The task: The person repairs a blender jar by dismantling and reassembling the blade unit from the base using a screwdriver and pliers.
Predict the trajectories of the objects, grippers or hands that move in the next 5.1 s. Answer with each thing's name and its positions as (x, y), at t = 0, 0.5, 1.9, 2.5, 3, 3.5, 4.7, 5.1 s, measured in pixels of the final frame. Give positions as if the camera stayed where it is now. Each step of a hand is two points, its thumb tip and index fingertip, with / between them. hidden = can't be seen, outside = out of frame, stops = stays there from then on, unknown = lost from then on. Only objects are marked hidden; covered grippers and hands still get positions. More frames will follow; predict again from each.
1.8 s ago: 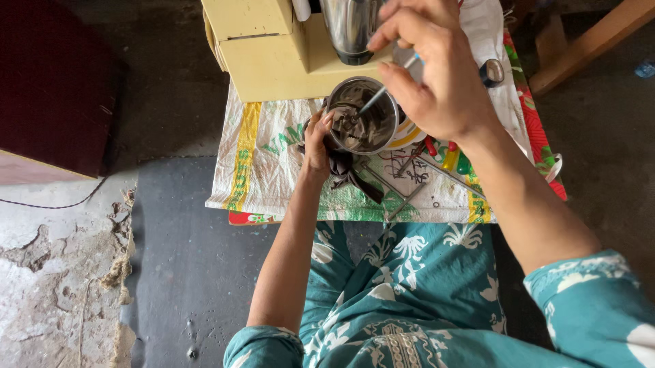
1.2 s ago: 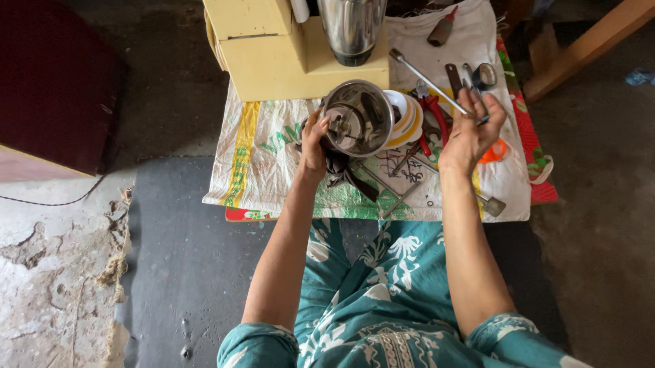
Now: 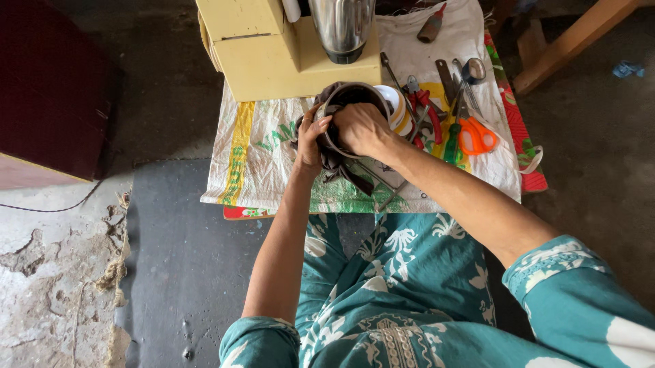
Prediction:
left hand: (325, 123)/(325, 102) (344, 118)/(327, 101) (332, 121)/(328, 105) stops

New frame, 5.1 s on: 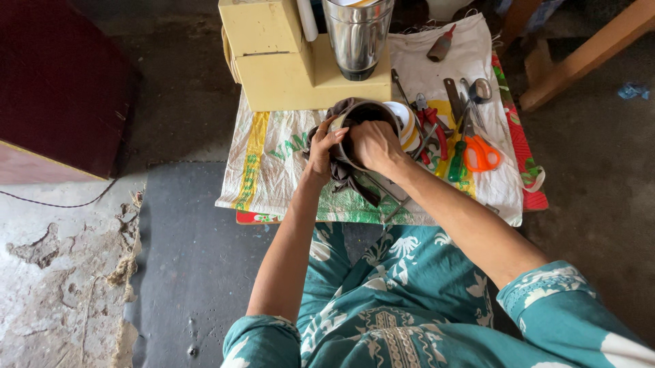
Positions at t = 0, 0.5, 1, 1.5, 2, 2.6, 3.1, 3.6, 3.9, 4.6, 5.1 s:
small steel blender jar: (365, 133) (364, 132) (359, 132) (362, 133) (362, 134) (363, 136) (338, 136) (343, 135) (345, 136) stops
metal blender blade: hidden hidden hidden (402, 64) (381, 59) (366, 11) (408, 81) (404, 77) (389, 65) (360, 72) (363, 69)
dark brown cloth rag: (343, 172) (343, 172) (343, 173) (342, 172) (341, 170) (343, 174) (352, 181) stops
left hand: (341, 136)/(337, 115) (340, 136)/(336, 115) (333, 131)/(336, 115) (332, 133)/(335, 115) (333, 134)/(334, 116) (334, 136)/(333, 118) (304, 144)/(318, 133) (308, 142)/(322, 131) (312, 140)/(323, 127) (315, 142)/(323, 123) (317, 141)/(325, 122)
right hand: (359, 138)/(358, 140) (363, 134)/(360, 136) (369, 127)/(371, 133) (404, 69)/(405, 78) (389, 67)/(398, 67) (388, 29)/(398, 30) (411, 88)/(415, 87) (404, 83)/(411, 82) (391, 65)/(395, 63) (365, 78)/(375, 74) (368, 73)/(375, 68)

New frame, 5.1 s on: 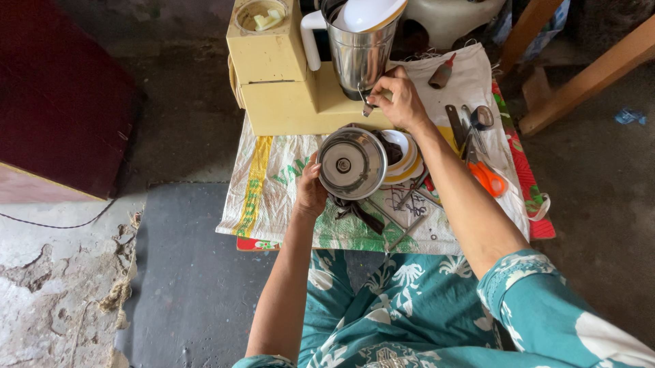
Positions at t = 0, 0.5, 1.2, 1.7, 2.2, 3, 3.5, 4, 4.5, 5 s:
small steel blender jar: (351, 164) (353, 163) (359, 162) (361, 167) (366, 169) (364, 169) (362, 177) (371, 174) (362, 160) (355, 159)
metal blender blade: (365, 103) (341, 105) (328, 137) stops
dark brown cloth rag: (353, 209) (353, 209) (352, 207) (351, 200) (349, 203) (348, 203) (356, 139) (351, 173) (344, 196) (352, 201)
left hand: (318, 167)/(326, 147) (320, 168)/(325, 147) (326, 168)/(331, 143) (344, 176)/(338, 140) (345, 177)/(340, 141) (343, 176)/(338, 143) (351, 198)/(335, 146) (332, 160)/(336, 146) (344, 165)/(331, 140) (323, 158)/(332, 141)
right hand: (368, 99)/(375, 95) (350, 102)/(351, 100) (357, 91)/(360, 86) (369, 172)/(367, 166) (364, 159)/(360, 164) (356, 165)/(361, 160) (347, 174)/(348, 175) (353, 168)/(355, 161) (349, 158)/(352, 162) (401, 147)/(400, 144)

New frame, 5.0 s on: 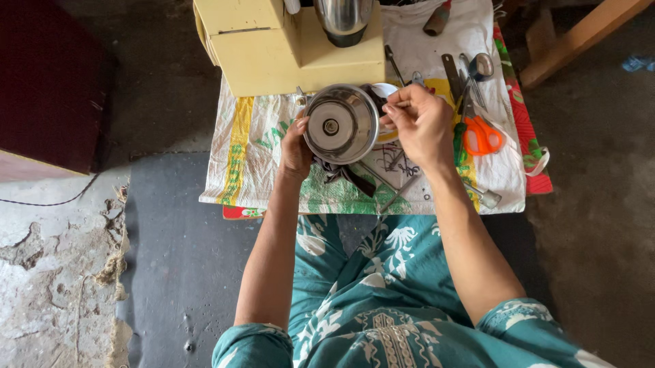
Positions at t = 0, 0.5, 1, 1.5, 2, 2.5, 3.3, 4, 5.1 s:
small steel blender jar: (341, 124) (346, 124) (347, 129) (349, 131) (341, 126) (369, 126) (379, 104) (356, 124) (338, 128)
dark brown cloth rag: (338, 170) (338, 170) (333, 170) (333, 173) (346, 178) (384, 172) stops
left hand: (305, 124)/(315, 105) (312, 125)/(317, 104) (319, 130)/(317, 103) (320, 131)/(318, 104) (301, 129)/(316, 111) (316, 111)/(327, 100) (319, 108)/(318, 102) (325, 98)/(347, 87) (331, 124)/(345, 117)
right hand: (388, 107)/(387, 105) (354, 130)/(352, 122) (349, 119)/(346, 122) (343, 126)/(346, 120) (367, 133)/(378, 112) (402, 137)/(396, 120) (407, 129)/(408, 106) (434, 121)/(414, 111) (370, 140)/(374, 132)

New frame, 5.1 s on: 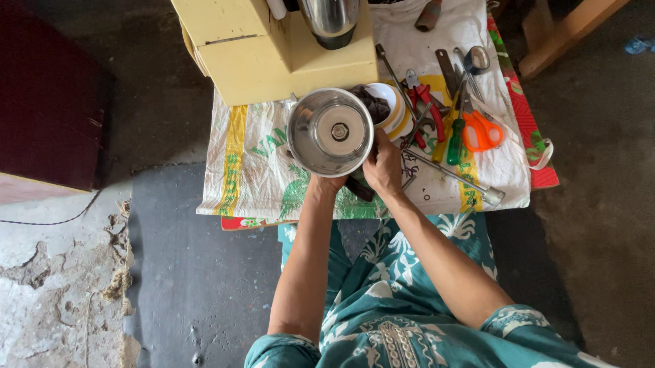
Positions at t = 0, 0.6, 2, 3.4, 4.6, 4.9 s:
small steel blender jar: (331, 133) (333, 131) (345, 131) (347, 133) (355, 150) (356, 147)
left hand: (324, 129)/(338, 121) (323, 129)/(336, 122) (318, 134)/(329, 124) (318, 136)/(328, 125) (303, 121)/(324, 109) (305, 122)/(321, 108)
right hand: (364, 144)/(367, 135) (358, 143)/(363, 126) (360, 148)/(363, 146) (357, 150)/(360, 143) (369, 153)/(368, 139) (377, 134)/(386, 129)

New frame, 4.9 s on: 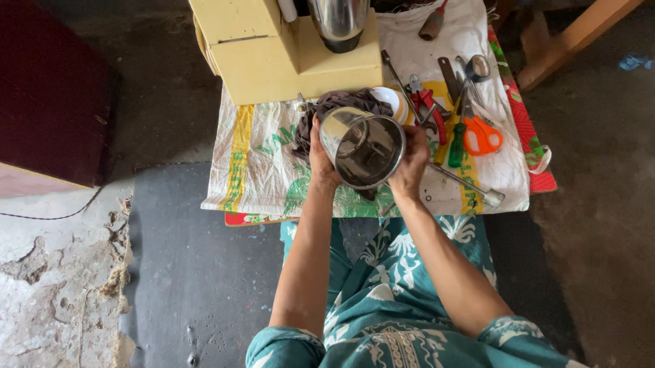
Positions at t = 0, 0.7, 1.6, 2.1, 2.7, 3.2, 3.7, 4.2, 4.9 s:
small steel blender jar: (362, 147) (360, 147) (362, 146) (358, 138) (356, 141) (356, 141) (345, 134) stops
right hand: (384, 135)/(393, 130) (352, 141)/(354, 142) (351, 143)/(349, 142) (349, 144)/(354, 149) (373, 142)/(375, 133) (342, 131)/(342, 132) (328, 143)/(337, 146) (331, 138)/(331, 136) (343, 137)/(343, 143)

